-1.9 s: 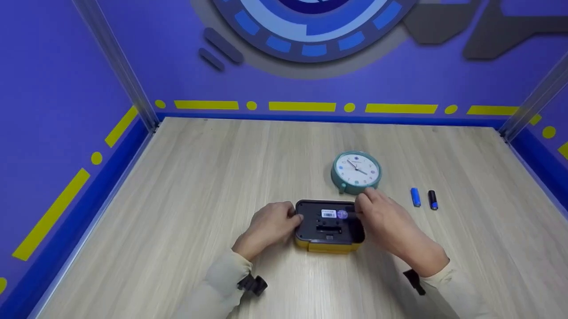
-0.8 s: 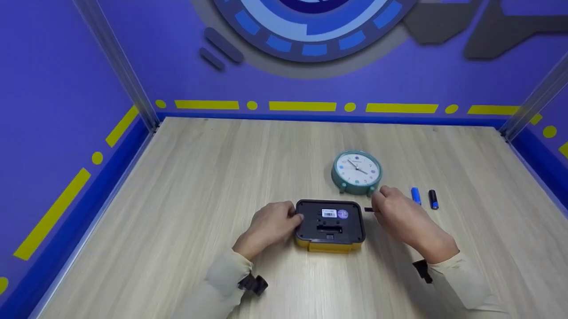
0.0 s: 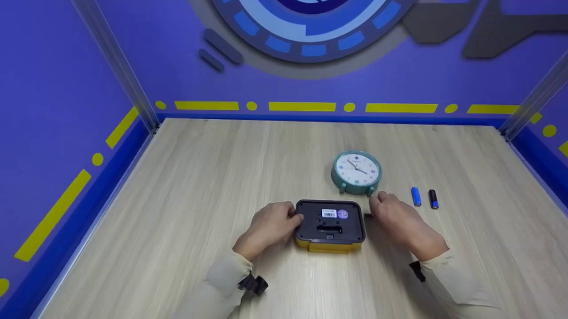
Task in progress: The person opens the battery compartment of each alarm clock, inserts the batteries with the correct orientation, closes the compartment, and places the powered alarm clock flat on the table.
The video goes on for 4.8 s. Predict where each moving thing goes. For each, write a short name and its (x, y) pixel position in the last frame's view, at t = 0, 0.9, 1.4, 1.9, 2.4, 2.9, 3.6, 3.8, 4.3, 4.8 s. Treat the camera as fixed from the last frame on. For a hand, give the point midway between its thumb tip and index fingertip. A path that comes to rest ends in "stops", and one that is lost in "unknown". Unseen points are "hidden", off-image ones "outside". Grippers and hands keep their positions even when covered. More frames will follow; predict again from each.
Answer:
right hand: (379, 215) (376, 218) (376, 218) (378, 215) (401, 193) (414, 188) (420, 196) (423, 198) (419, 199) (409, 200)

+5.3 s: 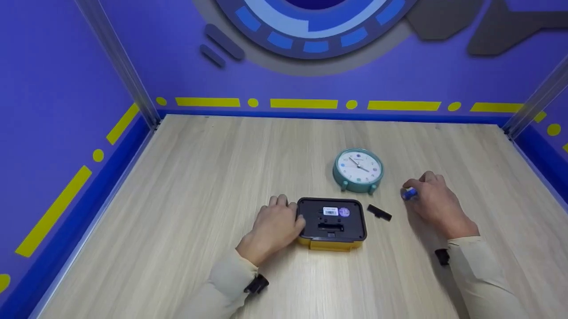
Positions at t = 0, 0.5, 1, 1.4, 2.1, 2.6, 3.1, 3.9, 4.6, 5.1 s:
blue battery: (409, 194) (407, 197) (406, 196) (407, 197) (404, 189) (396, 190) (386, 196) (370, 203) (351, 217) (340, 225)
right hand: (411, 198) (413, 199) (407, 200) (410, 201) (404, 193) (397, 195) (388, 197) (372, 203) (357, 215) (345, 223)

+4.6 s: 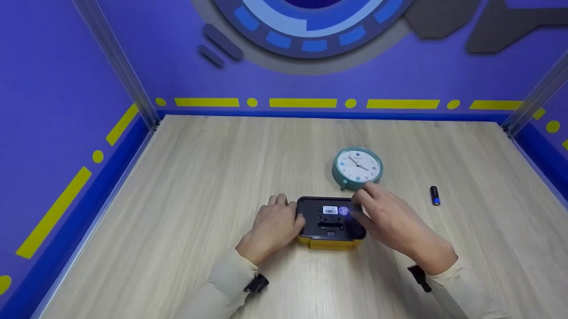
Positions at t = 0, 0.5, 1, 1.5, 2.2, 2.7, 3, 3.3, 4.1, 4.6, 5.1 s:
blue battery: (351, 215) (340, 223) (337, 224) (337, 225) (333, 226) stops
right hand: (357, 213) (345, 222) (342, 225) (349, 226) (344, 228) (342, 228) (345, 229) (343, 228) (342, 227) (355, 215) (358, 220)

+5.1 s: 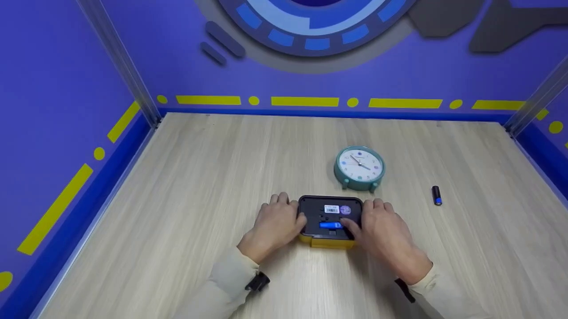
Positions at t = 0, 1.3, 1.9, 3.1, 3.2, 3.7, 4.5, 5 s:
right hand: (360, 219) (358, 220) (359, 221) (358, 221) (358, 221) (358, 221) (362, 220) (376, 222)

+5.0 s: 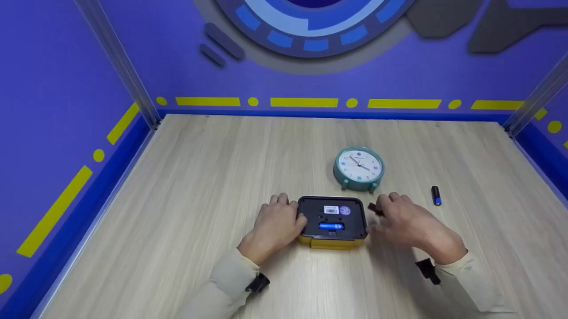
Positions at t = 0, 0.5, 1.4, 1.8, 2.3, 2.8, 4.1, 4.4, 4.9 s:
black battery cover: (375, 209) (377, 209) (375, 209) (375, 208) (376, 208) (375, 206) (366, 210) (362, 210) (349, 214)
right hand: (376, 223) (381, 214) (380, 212) (383, 212) (383, 212) (384, 209) (373, 209) (368, 211) (355, 216)

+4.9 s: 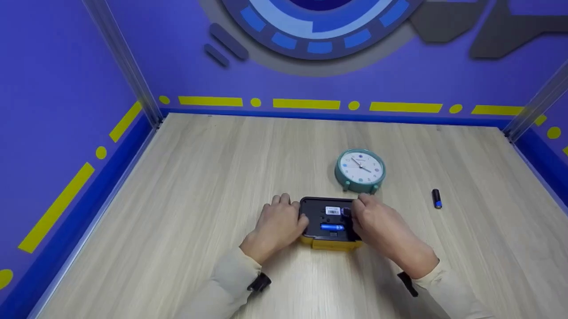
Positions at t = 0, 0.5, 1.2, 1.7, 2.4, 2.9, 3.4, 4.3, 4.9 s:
black battery cover: (351, 215) (338, 220) (328, 223) stops
right hand: (356, 218) (347, 225) (338, 230) stops

